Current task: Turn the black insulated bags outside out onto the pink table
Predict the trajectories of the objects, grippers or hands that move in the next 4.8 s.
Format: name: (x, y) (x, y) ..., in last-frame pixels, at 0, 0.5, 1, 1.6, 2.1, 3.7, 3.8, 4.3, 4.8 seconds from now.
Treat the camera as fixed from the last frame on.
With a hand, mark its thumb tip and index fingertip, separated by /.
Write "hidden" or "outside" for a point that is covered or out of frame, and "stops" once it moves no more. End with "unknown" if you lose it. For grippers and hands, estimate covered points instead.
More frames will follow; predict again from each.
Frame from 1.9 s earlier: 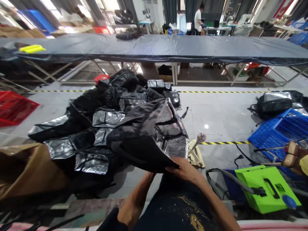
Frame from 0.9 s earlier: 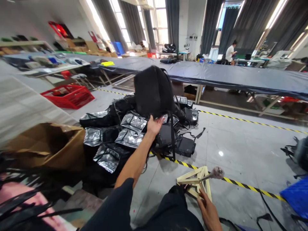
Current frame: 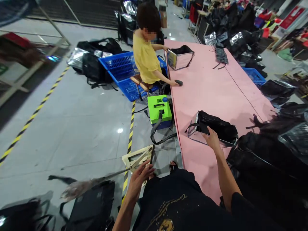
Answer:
black insulated bag with silver lining: (213, 129) (207, 153) (201, 147) (113, 203) (96, 207) (94, 185) (95, 183) (104, 167) (93, 174)
left hand: (149, 166)/(151, 161) (157, 163)/(157, 161) (155, 165)/(156, 160) outside/(74, 214) outside (59, 187)/(65, 190) (53, 189)/(61, 193) (51, 197)/(61, 200) outside/(5, 228)
right hand: (203, 134)/(206, 128) (231, 150)/(230, 148) (208, 135)/(207, 132) (115, 176)/(93, 187) (70, 203)/(54, 204) (68, 171)/(83, 171) (67, 173)/(79, 172) (115, 146)/(112, 130) (118, 145)/(110, 133)

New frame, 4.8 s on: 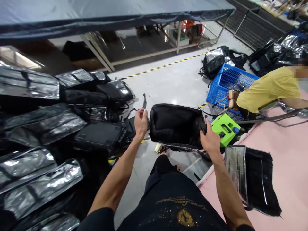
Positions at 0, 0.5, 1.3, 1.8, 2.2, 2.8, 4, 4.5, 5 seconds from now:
black insulated bag with silver lining: (177, 127) (178, 157) (174, 144) (173, 153) (165, 148) (162, 144) (165, 144) (165, 136) (173, 138)
left hand: (146, 111)/(146, 109) (168, 150)/(165, 137) (168, 149)/(172, 137) (166, 159)/(167, 147) (153, 152)/(157, 140) (158, 141)/(157, 128) (159, 141)/(153, 123) (163, 147)/(157, 127) (149, 131)/(148, 130)
right hand: (202, 130)/(206, 119) (200, 162)/(190, 154) (195, 140)/(191, 137) (194, 147)/(189, 144) (178, 132)/(172, 124) (165, 118)/(168, 121) (184, 139)/(186, 129) unknown

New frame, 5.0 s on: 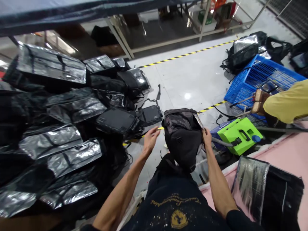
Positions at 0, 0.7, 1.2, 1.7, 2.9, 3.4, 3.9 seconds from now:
black insulated bag with silver lining: (183, 138) (178, 143) (182, 151) (183, 144) (169, 148) (183, 165) (217, 203)
left hand: (160, 128)/(159, 126) (169, 130)/(161, 117) (168, 137)/(169, 135) (167, 133)/(167, 138) (143, 138)/(147, 143) unknown
right hand: (206, 126)/(204, 126) (191, 124)/(193, 130) (194, 133)/(194, 138) (202, 147)/(201, 143) (190, 117)/(189, 128) unknown

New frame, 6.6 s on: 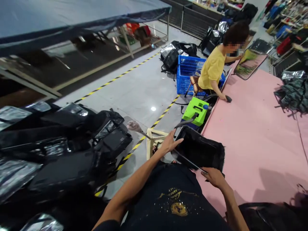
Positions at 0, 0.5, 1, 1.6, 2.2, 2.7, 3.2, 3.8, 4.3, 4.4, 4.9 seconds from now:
black insulated bag with silver lining: (198, 151) (201, 142) (190, 137) (158, 145) (134, 131) (133, 127) (136, 128) (144, 125) (135, 133) (133, 137) (124, 150)
left hand: (181, 140)/(176, 131) (180, 147)/(177, 145) (181, 154)/(182, 151) (133, 151)/(137, 130) (115, 137)/(116, 127) (122, 115)/(120, 111) (125, 118)/(128, 121) (120, 123)/(122, 125) (146, 121)/(127, 106) (140, 124)/(125, 112) (129, 149)/(131, 140)
right hand: (202, 170)/(198, 169) (223, 157)/(231, 160) (208, 137)/(207, 134) (166, 131)/(155, 125) (140, 123)/(137, 121) unknown

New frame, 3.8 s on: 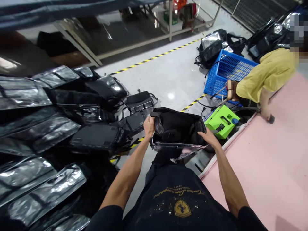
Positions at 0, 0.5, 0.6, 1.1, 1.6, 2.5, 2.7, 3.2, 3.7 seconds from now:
black insulated bag with silver lining: (177, 132) (173, 142) (171, 146) (165, 161) (158, 148) (153, 141) (150, 148) (152, 135) (158, 134)
left hand: (152, 117)/(153, 119) (182, 128)/(171, 109) (175, 130)/(166, 114) (160, 154)/(165, 146) (154, 144)/(154, 140) (150, 133)/(150, 117) (146, 147)/(150, 129) (151, 131)/(152, 122) (158, 125)/(161, 121)

